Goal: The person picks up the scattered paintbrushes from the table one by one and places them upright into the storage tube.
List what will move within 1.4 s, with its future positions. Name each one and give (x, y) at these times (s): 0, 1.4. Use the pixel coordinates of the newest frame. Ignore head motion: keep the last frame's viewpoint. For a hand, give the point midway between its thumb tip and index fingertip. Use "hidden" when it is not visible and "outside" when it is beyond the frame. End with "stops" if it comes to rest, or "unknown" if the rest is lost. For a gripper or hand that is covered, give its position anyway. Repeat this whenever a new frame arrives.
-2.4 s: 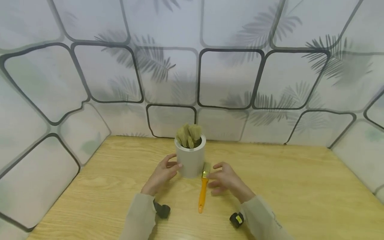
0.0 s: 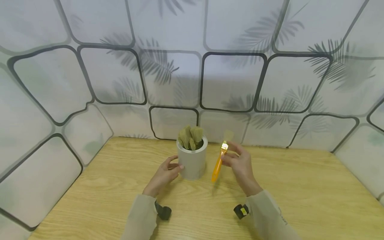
orange-handled paintbrush: (221, 157) (215, 124)
right hand: (223, 149) (217, 120)

